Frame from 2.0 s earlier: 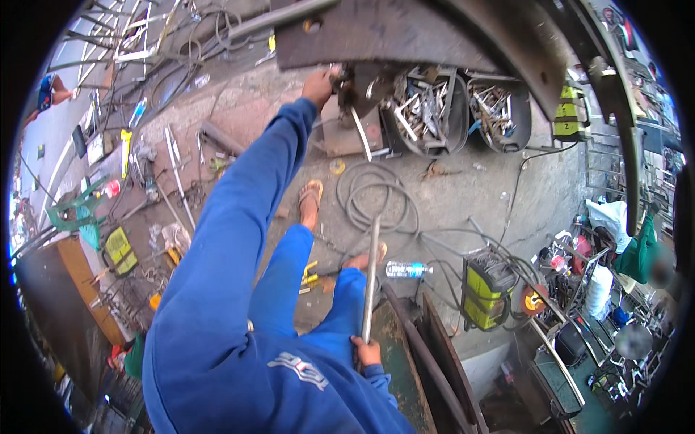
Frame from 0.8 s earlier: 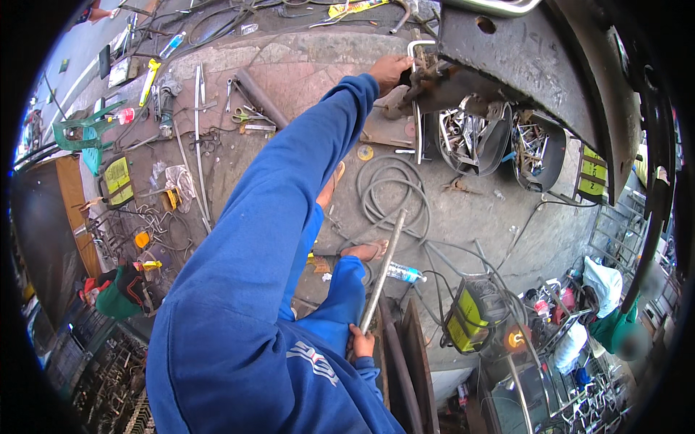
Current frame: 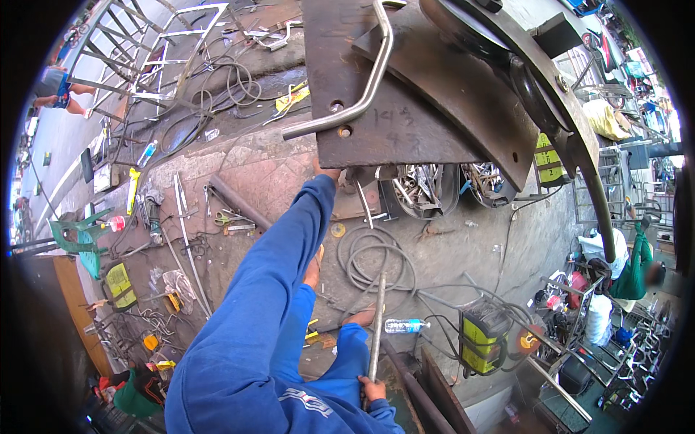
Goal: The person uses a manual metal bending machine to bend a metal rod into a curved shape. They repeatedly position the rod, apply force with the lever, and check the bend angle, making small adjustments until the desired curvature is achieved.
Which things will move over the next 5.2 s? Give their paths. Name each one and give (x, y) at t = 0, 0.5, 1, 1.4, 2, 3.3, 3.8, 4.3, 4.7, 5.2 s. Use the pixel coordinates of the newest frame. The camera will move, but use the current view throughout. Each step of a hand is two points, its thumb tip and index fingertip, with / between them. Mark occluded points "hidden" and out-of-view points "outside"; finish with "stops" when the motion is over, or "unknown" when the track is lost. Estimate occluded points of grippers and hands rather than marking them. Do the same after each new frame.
thin bent steel rod: (364, 202) (363, 204) (363, 202) (363, 201) (362, 189) (354, 155) (361, 169) (362, 170) (363, 183) (357, 186)
straight steel lever pipe: (377, 331) (372, 330) (376, 328) (379, 330) (387, 328) (370, 324) (376, 326) (387, 327) (386, 332) (399, 311)
left hand: (341, 151)/(339, 149) (343, 161)/(339, 150) (343, 155)/(340, 147) (347, 154)/(338, 144) (348, 150)/(353, 147) (343, 139)/(346, 136) (356, 153)/(360, 152) (354, 151)/(359, 149) (350, 149)/(356, 149) (355, 157)/(354, 152)
right hand: (359, 377)/(362, 383) (354, 376)/(357, 383) (357, 375)/(360, 382) (361, 377)/(364, 382) (365, 378)/(370, 384) (355, 374)/(360, 381) (360, 375)/(365, 380) (370, 377)/(374, 380) (369, 377)/(374, 382) (400, 373)/(396, 382)

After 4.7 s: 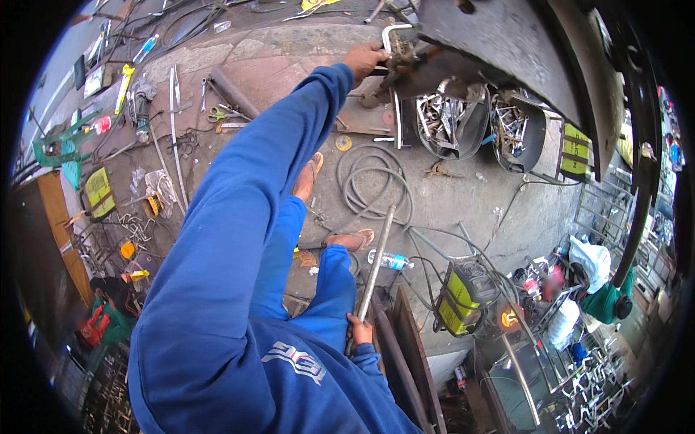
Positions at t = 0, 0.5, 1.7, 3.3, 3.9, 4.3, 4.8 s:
thin bent steel rod: (395, 95) (388, 97) (388, 95) (384, 49) (383, 97) stops
straight steel lever pipe: (375, 268) (394, 248) (389, 222) (388, 186) (381, 219) (379, 225) (386, 227)
left hand: (389, 54)/(396, 56) (395, 63)/(394, 58) (398, 61)/(397, 55) (389, 63)/(389, 63) (383, 58)/(386, 61) (373, 62)/(377, 62) (378, 56)/(376, 61)
right hand: (348, 314)/(351, 320) (381, 317)/(374, 325) (389, 300)/(396, 307) (386, 264)/(394, 268) (383, 292)/(392, 300) (385, 296)/(394, 306) (395, 300)/(402, 300)

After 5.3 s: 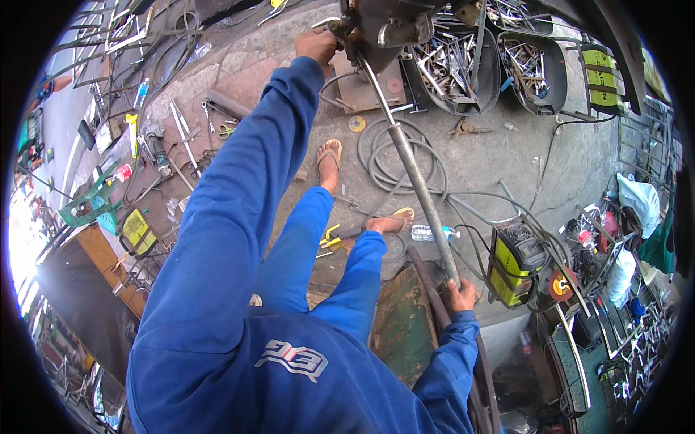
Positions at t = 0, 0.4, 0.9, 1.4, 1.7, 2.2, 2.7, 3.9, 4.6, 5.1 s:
thin bent steel rod: (365, 67) (365, 66) (372, 72) (181, 102) (229, 183) (193, 253) (171, 184) hidden outside hidden
straight steel lever pipe: (425, 203) (422, 202) (423, 243) (401, 217) (384, 178) (357, 130) hidden hidden hidden hidden
left hand: (349, 36)/(345, 35) (344, 30)/(348, 31) (309, 19)/(307, 12) (177, 41)/(186, 45) (223, 140)/(234, 142) (147, 224)/(157, 221) (135, 149)/(145, 144) unknown
right hand: (447, 281)/(452, 280) (441, 280)/(451, 279) (431, 312)/(445, 311) (390, 323)/(406, 304) (380, 186)/(376, 187) (375, 107)/(364, 111) (402, 78)/(394, 81) (410, 75)/(411, 78) (488, 43)/(455, 37) outside

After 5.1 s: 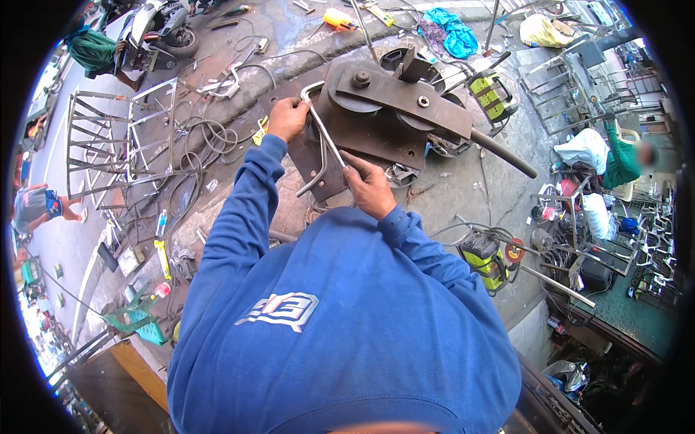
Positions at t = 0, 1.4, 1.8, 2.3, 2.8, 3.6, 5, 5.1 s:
thin bent steel rod: (325, 132) (329, 133) (330, 138) (327, 138) (346, 139) hidden (335, 137) (341, 136)
white paint marker: hidden hidden hidden hidden hidden hidden (408, 191) (387, 168)
black marker cap: hidden hidden hidden hidden hidden hidden (407, 175) (382, 150)
left hand: (308, 100)/(304, 106) (312, 102)/(302, 95) (308, 100)/(303, 91) (308, 98)/(303, 91) (317, 96)/(313, 89) (276, 95)/(273, 85) (312, 102)/(301, 92) (317, 101)/(305, 92)
right hand: (345, 171)/(342, 156) (349, 170)/(346, 152) (358, 167)/(349, 156) (404, 214)/(398, 212) (393, 255)/(391, 254) (360, 233)/(361, 233) (393, 200)/(395, 190) (375, 178)/(379, 166)

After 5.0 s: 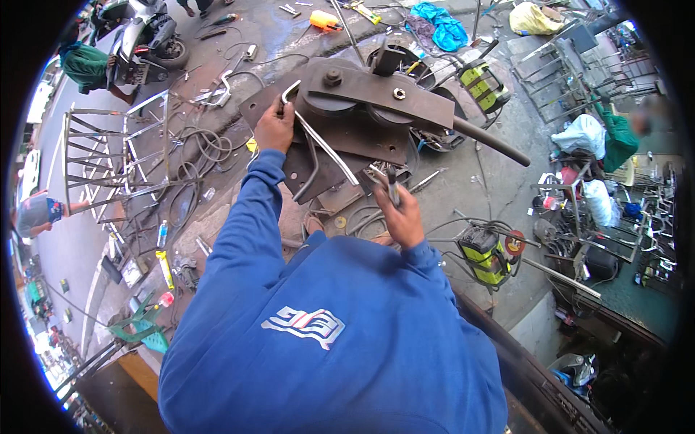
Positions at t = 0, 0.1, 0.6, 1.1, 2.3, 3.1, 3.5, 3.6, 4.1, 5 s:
thin bent steel rod: (317, 138) (319, 137) (309, 135) (310, 134) (324, 135) (329, 134) (332, 137) stops
white paint marker: (392, 188) (367, 165) (364, 173) (363, 171) (387, 139) (389, 255) (381, 207) (382, 165) (332, 101) (332, 104)
black marker cap: (390, 171) (363, 147) (367, 158) (362, 156) hidden (354, 131) stops
left hand: (291, 105)/(281, 96) (295, 103)/(285, 96) (293, 102)/(289, 96) (292, 98)/(293, 97) (297, 90)/(300, 97) (298, 90)/(301, 92) (299, 89)/(301, 93) (298, 88)/(300, 92) (300, 88)/(304, 87) (301, 89)/(305, 94)
right hand: (377, 198)/(379, 188) (355, 176)/(360, 163) (342, 180)/(344, 166) (346, 181)/(348, 165) (374, 145)/(386, 134) (393, 225)/(424, 205) (372, 227)/(374, 194) (366, 166)/(366, 154) (309, 105)/(324, 106) (308, 108)/(326, 107)

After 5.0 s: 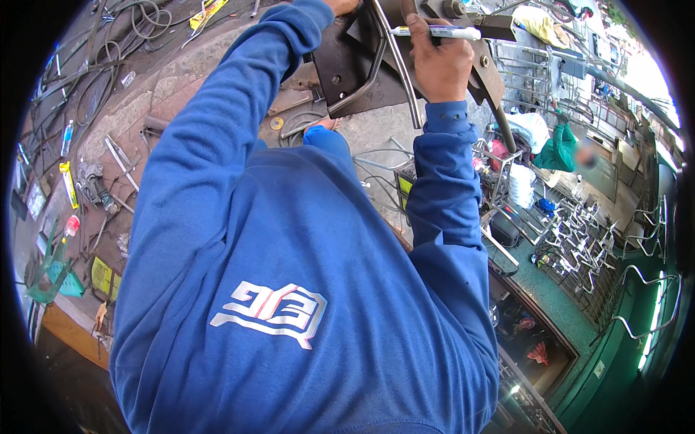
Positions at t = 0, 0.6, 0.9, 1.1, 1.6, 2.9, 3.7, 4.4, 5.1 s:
thin bent steel rod: (397, 52) (389, 48) (390, 34) (391, 31) (427, 63) (427, 63) (405, 33) (373, 192) (287, 168)
white paint marker: (438, 31) (487, 78) (439, 86) (434, 77) (441, 172) (490, 52) hidden hidden hidden
black marker cap: (428, 64) (428, 64) (428, 64) (419, 80) (397, 121) hidden hidden hidden hidden
left hand: outside outside outside outside (396, 120)/(400, 119) (406, 83)/(382, 103) (414, 135)/(407, 133) (341, 163)/(338, 164) (276, 166)/(273, 167)
right hand: (411, 18)/(419, 25) (464, 60)/(469, 53) (421, 75)/(437, 69) (421, 66)/(438, 62) (429, 160)/(446, 151) (483, 68)/(486, 58) (402, 71)/(393, 74) (365, 205)/(352, 206) (329, 123)/(329, 116)

